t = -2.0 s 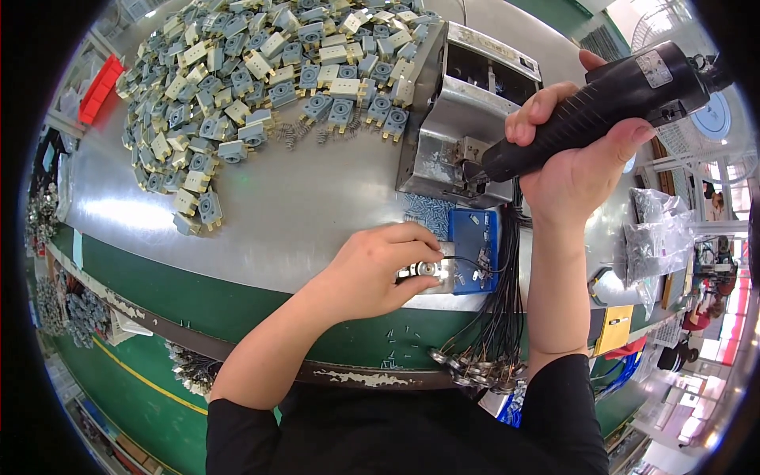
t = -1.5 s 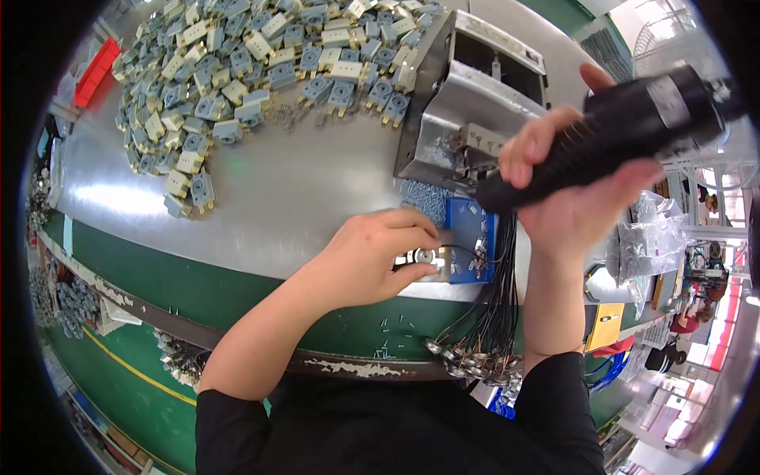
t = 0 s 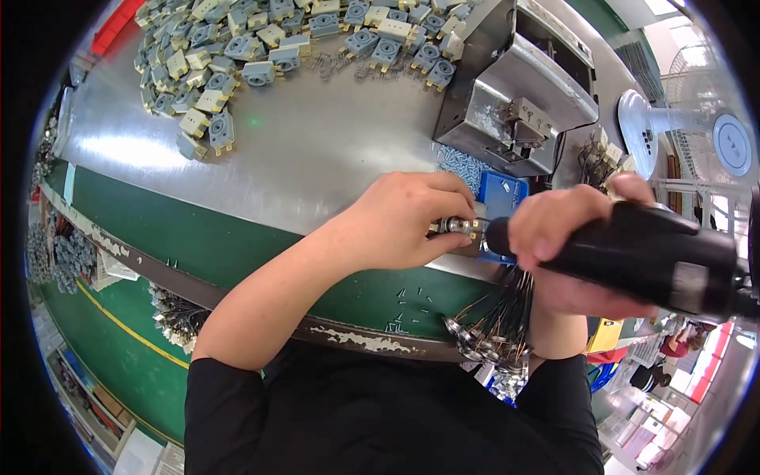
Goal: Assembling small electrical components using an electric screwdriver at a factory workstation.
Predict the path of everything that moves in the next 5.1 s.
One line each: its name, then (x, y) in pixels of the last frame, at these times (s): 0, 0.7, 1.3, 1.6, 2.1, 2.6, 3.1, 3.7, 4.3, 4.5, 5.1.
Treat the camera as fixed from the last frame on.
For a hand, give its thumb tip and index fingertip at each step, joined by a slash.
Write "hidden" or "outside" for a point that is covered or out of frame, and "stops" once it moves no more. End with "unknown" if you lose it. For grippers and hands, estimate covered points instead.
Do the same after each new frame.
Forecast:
black electric screwdriver: (623, 252) (660, 129) (659, 123) (630, 190) (594, 187) (588, 223) (603, 225) (624, 180) (641, 154) stops
thermostat switch with metal capsule and black lead: (456, 226) (448, 228) (449, 228) (460, 226) (456, 226) (453, 225) (451, 225) (454, 244) (455, 242) (458, 238) (648, 155)
left hand: (455, 242)/(466, 219) (456, 243)/(467, 220) (455, 246)/(466, 221) (467, 244)/(468, 219) (467, 246)/(457, 220) (462, 243)/(459, 221) (460, 245)/(463, 221) (457, 254)/(466, 238) (458, 253)/(463, 234) (463, 255)/(465, 234) (454, 340)/(482, 319)
right hand: (660, 333)/(621, 153) (714, 175)/(649, 69) (715, 179)/(638, 54) (716, 267)/(629, 72) (681, 253)/(570, 71) (632, 334)/(569, 147) (684, 342)/(640, 94) (614, 206)/(602, 133) (474, 264)/(476, 229) (473, 256)/(483, 228) (644, 149)/(645, 155)

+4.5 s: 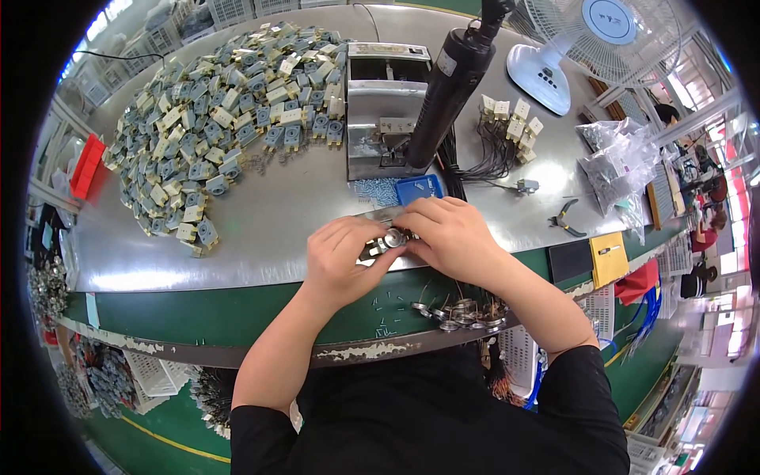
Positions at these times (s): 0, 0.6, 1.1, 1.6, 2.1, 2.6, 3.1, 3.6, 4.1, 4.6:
thermostat switch with metal capsule and black lead: (389, 240) (520, 89) (507, 103) hidden hidden hidden hidden hidden hidden hidden
round metal capsule with black lead: hidden hidden (422, 307) (334, 222) (344, 215) (378, 227) (391, 251) (386, 245) (379, 222) (368, 220)
left hand: (399, 250)/(384, 232) (432, 322)/(441, 293) (431, 320)/(440, 291) (352, 219)/(344, 217) (352, 218)/(347, 214) (372, 227)/(387, 216) (389, 267)/(395, 248) (398, 260)/(396, 245) (367, 216)/(381, 214) (375, 227)/(375, 216)
right hand: (409, 248)/(399, 223) (513, 87)/(522, 91) (541, 108)/(546, 102) (381, 231)/(372, 211) (386, 225)/(378, 216) (404, 219)/(401, 217) (393, 257)/(414, 243) (385, 241)/(403, 235) (406, 232)/(381, 208) (403, 226)/(378, 209)

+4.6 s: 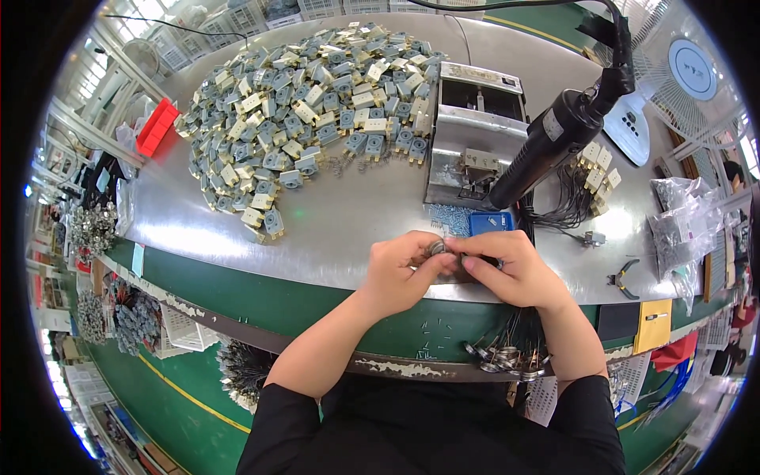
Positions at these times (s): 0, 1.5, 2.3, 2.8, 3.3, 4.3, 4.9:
round metal capsule with black lead: (437, 248) (538, 234) (501, 239) (467, 252) (517, 234) (510, 235) (489, 252)
grey and cream switch body: (272, 222) (272, 225) (384, 276) (417, 257) (435, 258) (450, 261) (450, 261)
left hand: (442, 255)/(444, 244) (301, 248)/(276, 222) (380, 287)/(374, 259) (417, 265)/(418, 242) (434, 273)/(445, 250) (435, 242)/(439, 227) (406, 220)/(413, 214)
right hand: (470, 262)/(449, 241) (508, 251)/(503, 235) (510, 249)/(509, 242) (504, 256)/(505, 250) (519, 246)/(531, 236) (512, 256)/(500, 252) (505, 262)/(507, 259)

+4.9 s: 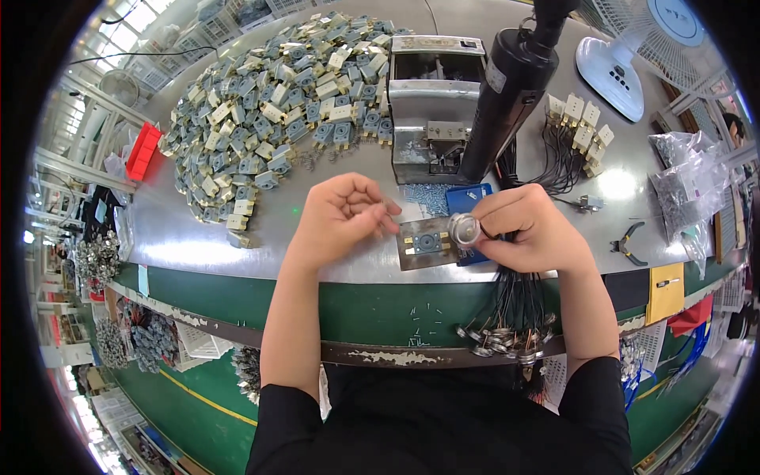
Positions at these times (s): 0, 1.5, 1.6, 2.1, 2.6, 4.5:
round metal capsule with black lead: (464, 230) (416, 227) (417, 232) (429, 243) stops
left hand: (378, 206)/(385, 199) (420, 239)/(417, 207) (421, 245)/(420, 215) (435, 254)/(426, 232) stops
right hand: (484, 240)/(485, 236) (449, 230)/(440, 221) (448, 231)/(439, 223) (459, 233)/(453, 229) (459, 238)/(454, 232) (460, 227)/(453, 211)

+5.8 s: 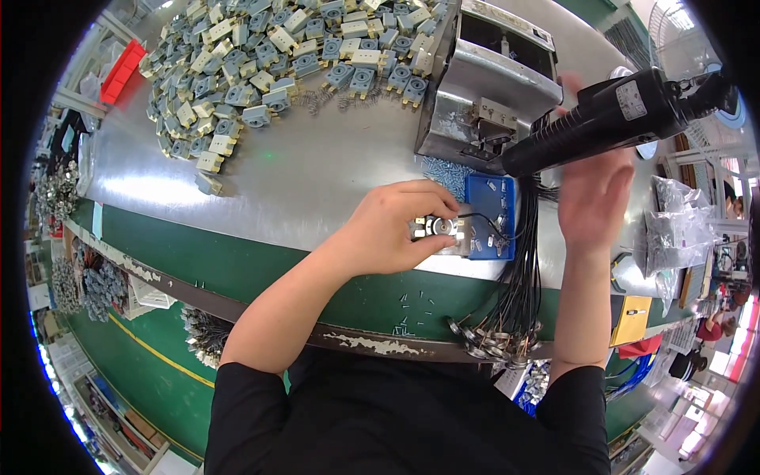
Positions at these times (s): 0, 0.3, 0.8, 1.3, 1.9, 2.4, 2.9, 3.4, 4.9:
black electric screwdriver: (596, 122) (601, 103) (609, 77) (604, 76) (579, 144) (570, 157) (575, 195) (593, 182) (605, 96)
right hand: (627, 178)/(639, 115) (665, 129)/(560, 46) (681, 101)/(582, 21) (668, 101)/(571, 28) (669, 190)/(538, 68) (644, 198)/(521, 85) (609, 272)/(502, 143) (679, 255)/(556, 94) (687, 121)/(576, 28)

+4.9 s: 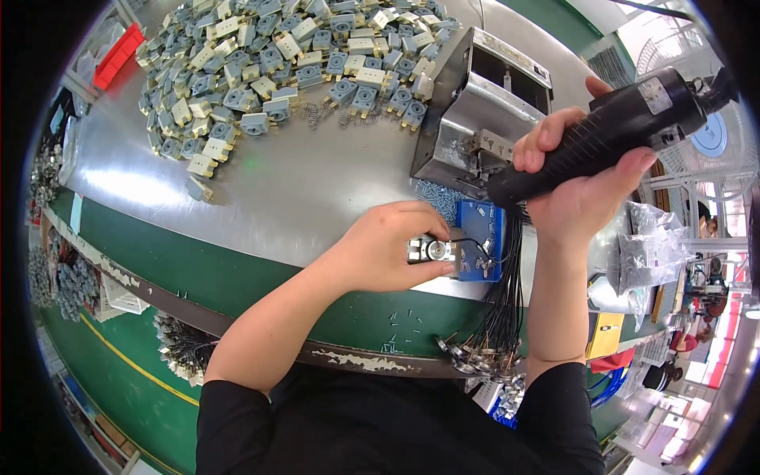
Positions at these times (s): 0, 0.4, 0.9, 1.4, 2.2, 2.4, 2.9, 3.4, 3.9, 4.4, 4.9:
black electric screwdriver: (600, 137) (583, 168) (604, 167) (597, 166) (599, 182) (597, 183) (601, 188) (596, 188) (552, 181) (538, 188) (539, 233)
left hand: (441, 265)/(441, 239) (445, 256)/(447, 234) (406, 201)/(413, 213) (429, 223)/(438, 209) (437, 251)/(456, 210) (438, 250)/(456, 213) (437, 245)/(457, 209) (435, 248)/(455, 217) (445, 266)/(439, 241) (441, 267)/(446, 238) (442, 264)/(437, 244)
right hand: (670, 165)/(580, 72) (668, 210)/(554, 83) (686, 202)/(586, 83) (683, 203)/(576, 77) (686, 232)/(580, 84) (682, 235)/(572, 86) (687, 244)/(586, 83) (679, 247)/(575, 86) (617, 236)/(510, 99) (599, 239)/(499, 107) (590, 324)/(502, 178)

